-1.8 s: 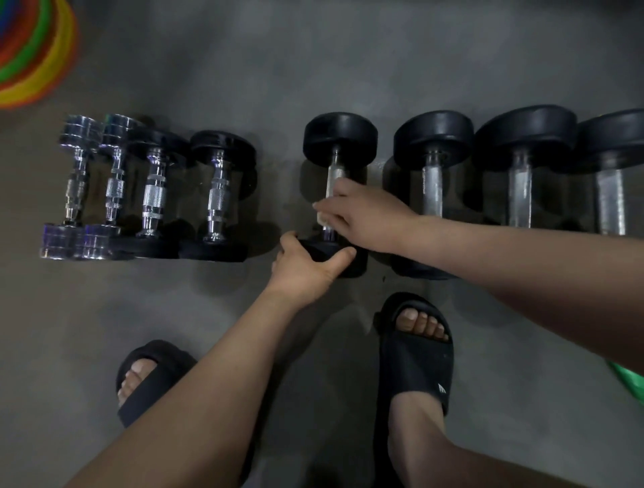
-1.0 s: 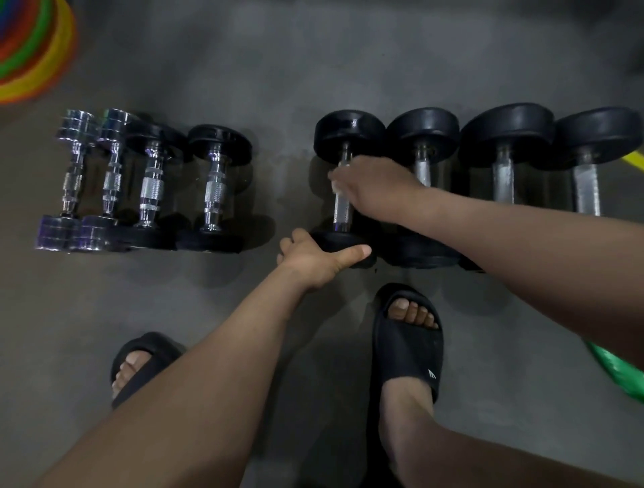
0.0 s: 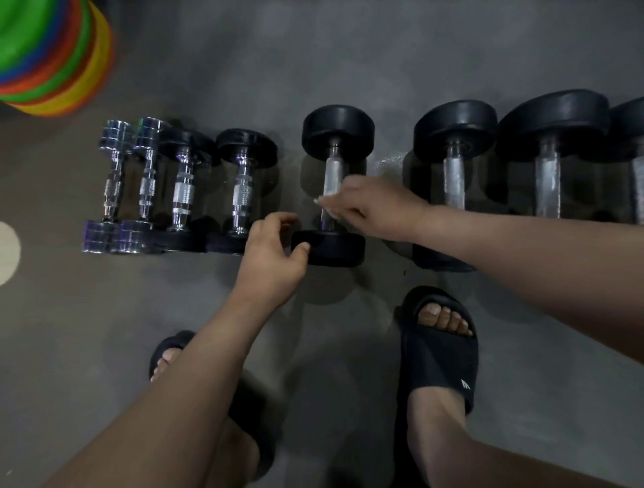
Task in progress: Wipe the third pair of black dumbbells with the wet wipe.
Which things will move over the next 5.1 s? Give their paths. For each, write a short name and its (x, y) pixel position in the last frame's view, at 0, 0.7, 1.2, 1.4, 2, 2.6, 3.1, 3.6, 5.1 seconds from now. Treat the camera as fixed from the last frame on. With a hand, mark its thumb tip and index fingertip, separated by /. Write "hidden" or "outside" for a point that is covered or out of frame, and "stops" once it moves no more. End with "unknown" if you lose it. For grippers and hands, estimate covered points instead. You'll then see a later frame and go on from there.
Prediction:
black dumbbell with glossy head: (332, 186) (310, 182) (336, 190) (326, 193) (314, 191) (314, 191) (314, 191) (314, 191) (310, 189)
soiled crumpled wet wipe: (324, 204) (353, 187) (365, 182) (346, 182) (307, 203) (313, 176) (313, 184) (338, 211) (317, 183)
left hand: (305, 247)/(294, 220) (321, 193)/(305, 192) (343, 197)/(345, 207) (332, 199)/(335, 212) (287, 229)/(294, 221) (290, 227)/(298, 223) (296, 225)/(303, 239) (307, 229)/(313, 238) (290, 216)/(294, 226)
right hand: (335, 208)/(319, 201) (361, 183)/(352, 180) (372, 173)/(362, 173) (357, 178)/(346, 173) (326, 214)/(310, 206) (324, 176)/(302, 165) (328, 190)/(307, 176) (344, 213)/(345, 216) (316, 178)/(322, 186)

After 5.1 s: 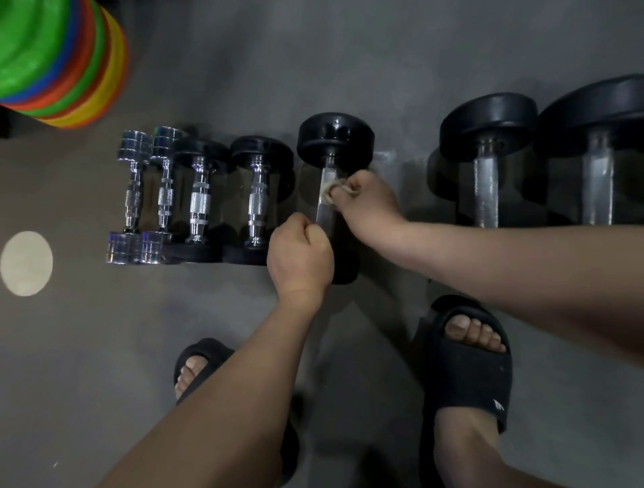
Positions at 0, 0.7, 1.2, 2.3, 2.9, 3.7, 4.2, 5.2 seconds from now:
black dumbbell with glossy head: (327, 197) (327, 197) (325, 197) (326, 197) (326, 197) (328, 196) (343, 197) (328, 198)
soiled crumpled wet wipe: (335, 190) (341, 181) (338, 175) (319, 215) (321, 218) (372, 190) (375, 189) (319, 202)
left hand: (307, 229)/(312, 238) (308, 230)/(311, 238) (308, 229)/(313, 237) (296, 230)/(300, 231) (294, 232)/(301, 228) (337, 209)/(324, 210) (353, 211)/(351, 216) (291, 237)/(297, 230)
right hand: (334, 185)/(341, 193) (333, 171)/(342, 178) (337, 179)/(342, 174) (343, 225)/(333, 221) (343, 226)/(327, 228) (382, 190)/(377, 190) (379, 190)/(374, 185) (339, 214)/(318, 197)

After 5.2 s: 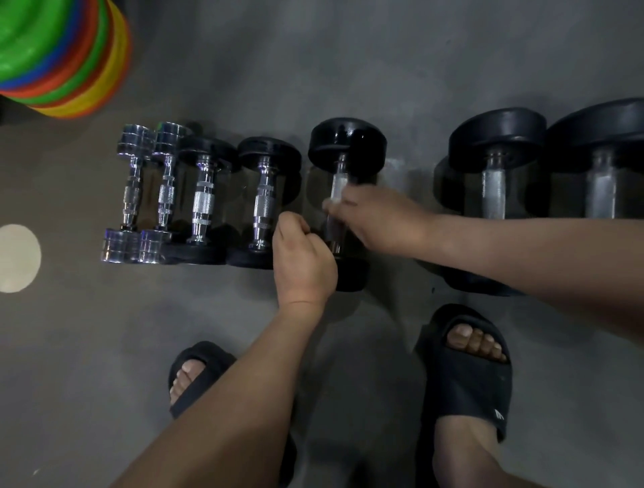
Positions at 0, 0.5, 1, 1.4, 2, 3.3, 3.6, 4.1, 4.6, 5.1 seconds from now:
soiled crumpled wet wipe: (328, 207) (329, 232) (340, 182) (369, 186) (356, 190) (337, 228) (346, 198) (349, 227) (384, 216) (475, 233)
left hand: (300, 242)/(306, 235) (300, 240)/(307, 234) (308, 237)/(313, 230) (348, 220)/(332, 220) (350, 224)/(344, 232) (301, 240)/(303, 239) (301, 238)/(302, 236) (300, 239)/(303, 235) (310, 242)/(313, 236) (404, 240)/(409, 237)
right hand: (348, 220)/(327, 202) (343, 234)/(330, 226) (349, 199)/(332, 180) (383, 192)/(366, 176) (372, 198)/(352, 181) (354, 235)/(336, 233) (353, 205)/(337, 182) (347, 223)/(348, 238) (394, 219)/(378, 213) (484, 223)/(469, 228)

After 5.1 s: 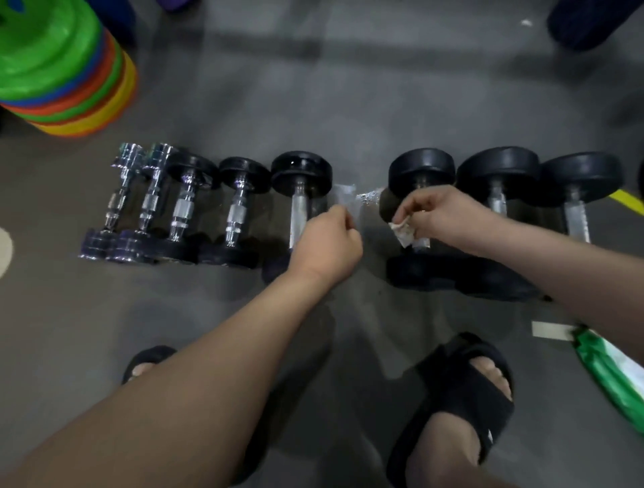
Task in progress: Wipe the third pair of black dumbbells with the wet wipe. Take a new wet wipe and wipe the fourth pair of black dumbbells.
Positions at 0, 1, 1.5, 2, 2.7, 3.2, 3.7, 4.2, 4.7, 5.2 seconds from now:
soiled crumpled wet wipe: (404, 232) outside outside stops
green and white wet wipe pack: (615, 374) (615, 374) (615, 374) (626, 388) (607, 374) (605, 371) (616, 374) (636, 382) (639, 387) outside
left hand: (346, 228)/(350, 228) (637, 262)/(633, 267) outside outside (634, 354)/(621, 346) (629, 353)/(615, 346) (625, 359)/(616, 357) (633, 362)/(637, 356) outside (638, 376)/(641, 357)
right hand: (408, 223)/(395, 223) outside outside outside outside outside outside outside outside outside

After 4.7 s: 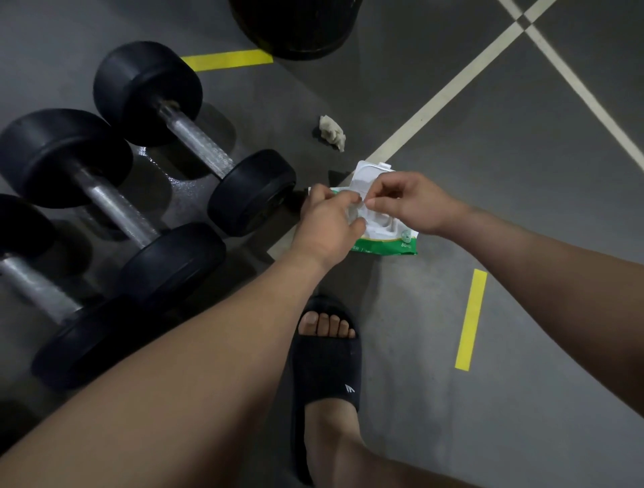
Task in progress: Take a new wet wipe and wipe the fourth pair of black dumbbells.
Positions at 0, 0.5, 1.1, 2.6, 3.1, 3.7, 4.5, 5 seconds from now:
black dumbbell with matte head: (38, 289) (38, 289) (38, 289) (19, 286) outside outside outside outside
clean white wet wipe: (366, 208) (374, 186) (360, 144) (20, 271) outside outside outside outside
green and white wet wipe pack: (370, 223) (374, 224) (377, 218) outside stops
left hand: (360, 218)/(356, 196) (356, 223)/(352, 200) (358, 198)/(350, 161) (68, 369)/(42, 338) outside outside outside outside
right hand: (369, 204)/(369, 206) (384, 141)/(385, 148) (372, 101)/(364, 107) outside/(5, 260) outside outside outside outside

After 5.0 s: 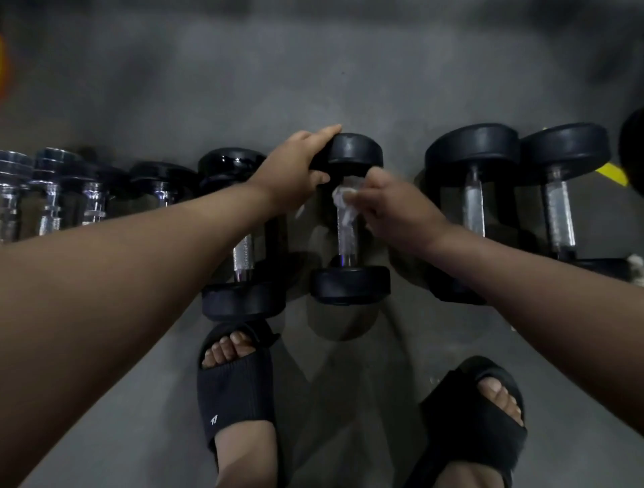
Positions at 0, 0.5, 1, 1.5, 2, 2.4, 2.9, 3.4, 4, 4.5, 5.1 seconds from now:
black dumbbell with matte head: (347, 221) (355, 220) (352, 220) (345, 217) (356, 216) (356, 216) (354, 218) (361, 218) (351, 218) (342, 218) (340, 219)
clean white wet wipe: (345, 203) (350, 192) (344, 199) (339, 230) (352, 233) (353, 232) (346, 207) (353, 199) (354, 234) (345, 235) (352, 224)
left hand: (323, 179)/(332, 124) (334, 173)/(344, 124) (323, 190)/(319, 172) (341, 309)/(343, 270) (359, 309)/(369, 255) (356, 309)/(368, 253) (361, 309)/(370, 253) (370, 308)/(378, 250) (350, 307)/(347, 261) (333, 308)/(326, 270) (331, 309)/(324, 272)
right hand: (351, 203)/(342, 203) (358, 200)/(350, 192) (355, 205)/(350, 202) (345, 244)/(337, 237) (360, 243)/(360, 239) (356, 251)/(363, 240) (355, 219)/(340, 204) (352, 212)/(341, 197) (375, 257)/(341, 247) (358, 246)/(335, 235) (366, 215)/(358, 210)

